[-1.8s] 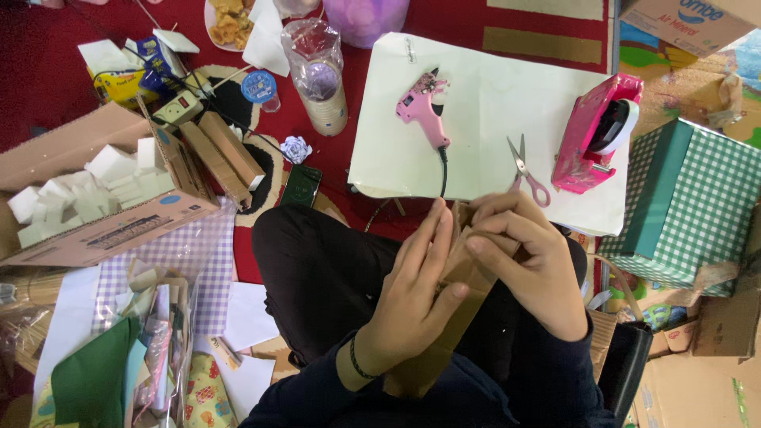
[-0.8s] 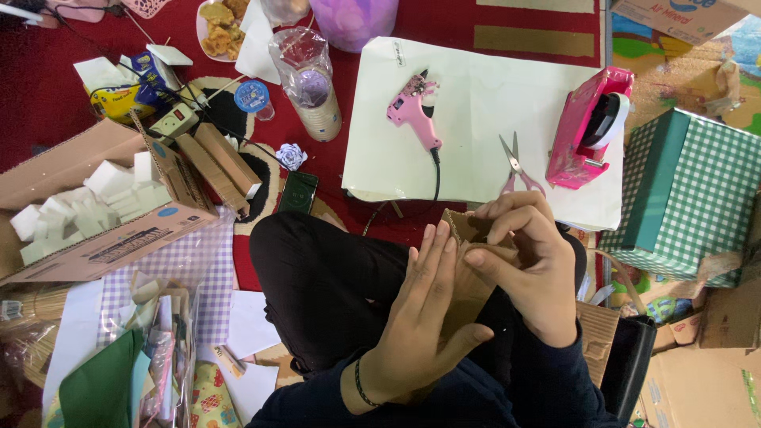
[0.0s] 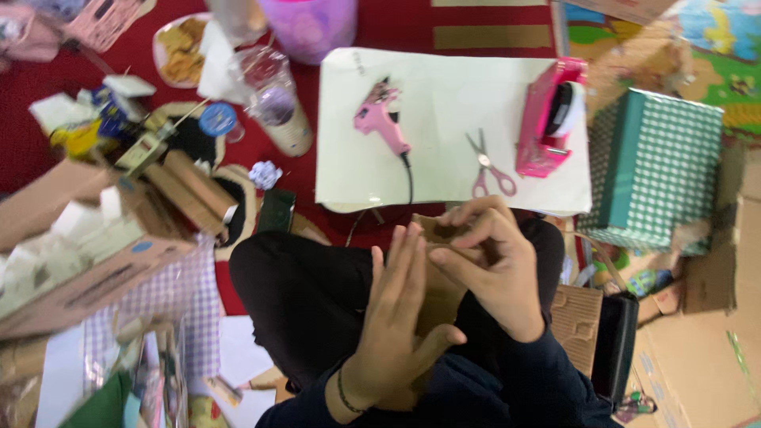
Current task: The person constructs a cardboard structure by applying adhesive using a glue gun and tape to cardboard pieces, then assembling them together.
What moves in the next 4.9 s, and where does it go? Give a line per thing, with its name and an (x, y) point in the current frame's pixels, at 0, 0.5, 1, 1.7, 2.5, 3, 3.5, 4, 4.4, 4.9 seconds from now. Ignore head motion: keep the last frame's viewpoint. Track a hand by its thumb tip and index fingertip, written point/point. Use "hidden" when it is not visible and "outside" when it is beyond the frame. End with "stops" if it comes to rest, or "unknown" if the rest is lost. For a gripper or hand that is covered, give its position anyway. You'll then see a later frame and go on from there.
brown square cardboard tube: (434, 303) (430, 188) (435, 140) (441, 126) stops
pink-handled scissors: (487, 166) (487, 166) (496, 169) (575, 166) stops
strip of clear tape: hidden hidden hidden hidden (554, 169) (564, 229) (551, 257) (529, 253) (515, 249) (511, 250)
left hand: (462, 341)/(422, 242) (460, 170)/(403, 108) (474, 96)/(457, 43) (540, 172)/(532, 159) (541, 176)/(535, 171) (547, 176)/(534, 165) (541, 170)/(532, 161) (535, 177)/(512, 164) (512, 314)/(511, 312) (502, 310)/(502, 311)
right hand: (434, 250)/(460, 250) (607, 143)/(601, 156) (478, 194)/(500, 179) (550, 189)/(584, 177) (554, 171)/(555, 188) (563, 266)/(559, 281) (551, 321)/(550, 335) (524, 322)/(522, 333) (497, 318)/(492, 325) (492, 318)/(489, 319)

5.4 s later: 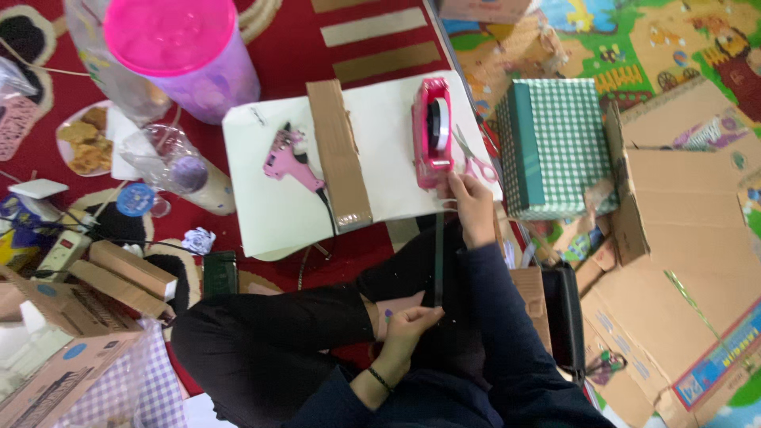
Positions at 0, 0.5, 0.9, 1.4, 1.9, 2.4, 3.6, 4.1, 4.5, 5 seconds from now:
brown square cardboard tube: (339, 156) (339, 156) (339, 156) (339, 156) (339, 156) (339, 156) (369, 348) (367, 354) (365, 356) (373, 347)
strip of clear tape: (439, 247) (435, 247) (436, 248) (436, 262) (456, 266) hidden hidden hidden hidden hidden
left hand: (440, 312)/(441, 315) (431, 309)/(432, 313) (432, 311)/(435, 318) (426, 319)/(425, 327) (417, 323)/(419, 289) (358, 145)/(359, 142) (390, 306)/(348, 243) (403, 319)/(345, 251) (362, 298)/(353, 265) (365, 284)/(350, 241)
right hand: (452, 173)/(444, 183) (444, 169)/(448, 177) (445, 169)/(448, 180) (458, 181)/(461, 183) (533, 216)/(535, 220) (616, 275)/(620, 274) (400, 314)/(388, 261) (394, 291)/(377, 231) (379, 302)/(358, 247) (395, 293)/(394, 236)

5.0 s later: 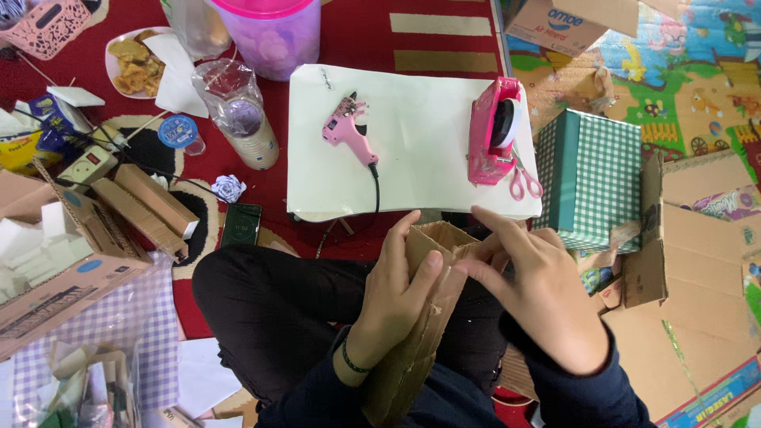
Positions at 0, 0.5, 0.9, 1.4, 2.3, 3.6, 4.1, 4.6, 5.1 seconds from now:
brown square cardboard tube: (416, 321) (419, 317) (412, 317) (410, 312) (404, 305) (369, 307) (378, 322) (374, 323) (379, 317)
left hand: (433, 255)/(416, 214) (423, 244)/(429, 214) (438, 271)/(424, 211) (421, 264)/(425, 209) (413, 263)/(407, 211) (359, 276)/(384, 207) (344, 280)/(413, 221) (329, 277)/(396, 282) (363, 307)/(392, 243)
right hand: (460, 271)/(471, 216) (476, 263)/(476, 224) (459, 268)/(456, 244) (450, 274)/(455, 215) (450, 279)/(458, 274) (461, 289)/(457, 276) (420, 260)/(416, 260) (403, 274)/(409, 272) (409, 284)/(432, 282)

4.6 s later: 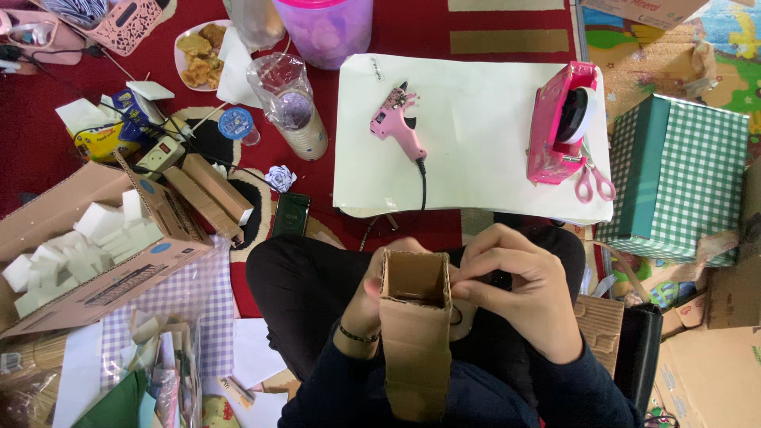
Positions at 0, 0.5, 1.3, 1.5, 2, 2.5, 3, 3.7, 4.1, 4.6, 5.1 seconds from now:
brown square cardboard tube: (416, 333) (422, 331) (420, 340) (423, 340) (405, 341) (405, 338) (402, 331) (418, 334) (435, 334) (474, 283) (441, 275)
left hand: (371, 288)/(441, 293) (405, 329)/(439, 254) (384, 324)/(452, 260) (381, 301)/(469, 245) (356, 306)/(465, 249) (361, 290)/(465, 226) (360, 283)/(454, 219) (375, 274)/(487, 222) (407, 267)/(512, 242) (422, 222)/(415, 185) (489, 304)/(467, 229)
right hand: (449, 285)/(456, 284) (455, 299)/(481, 299) (461, 309)/(470, 315) (452, 321)/(475, 321) (452, 311)/(460, 307) (443, 294)/(451, 305) (466, 295)/(478, 312) (452, 299)/(461, 303) (464, 314)/(453, 224) (510, 325)/(508, 245) (500, 314)/(514, 275)

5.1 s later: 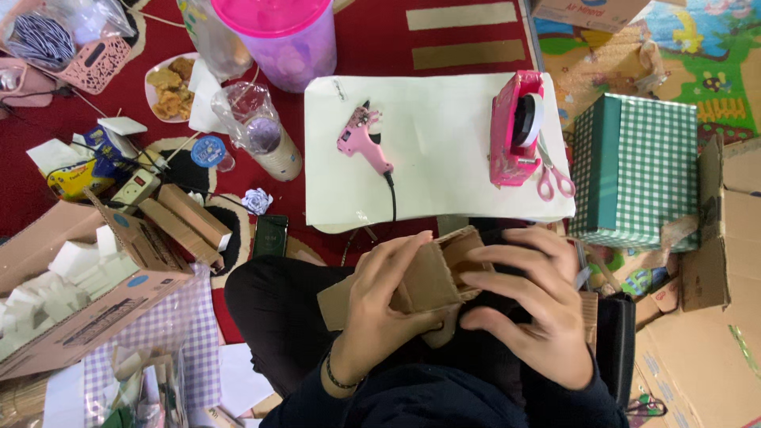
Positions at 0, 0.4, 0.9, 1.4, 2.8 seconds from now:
brown square cardboard tube: (404, 283) (411, 284) (420, 273) (395, 268) (383, 299)
left hand: (455, 307)/(426, 236) (457, 302)/(462, 271) (448, 280)/(436, 248) (429, 298)/(414, 265) (383, 271)/(384, 269)
right hand: (462, 315)/(471, 277) (456, 305)/(465, 303) (448, 279)/(458, 269) (426, 300)/(423, 296) (398, 274)/(398, 265)

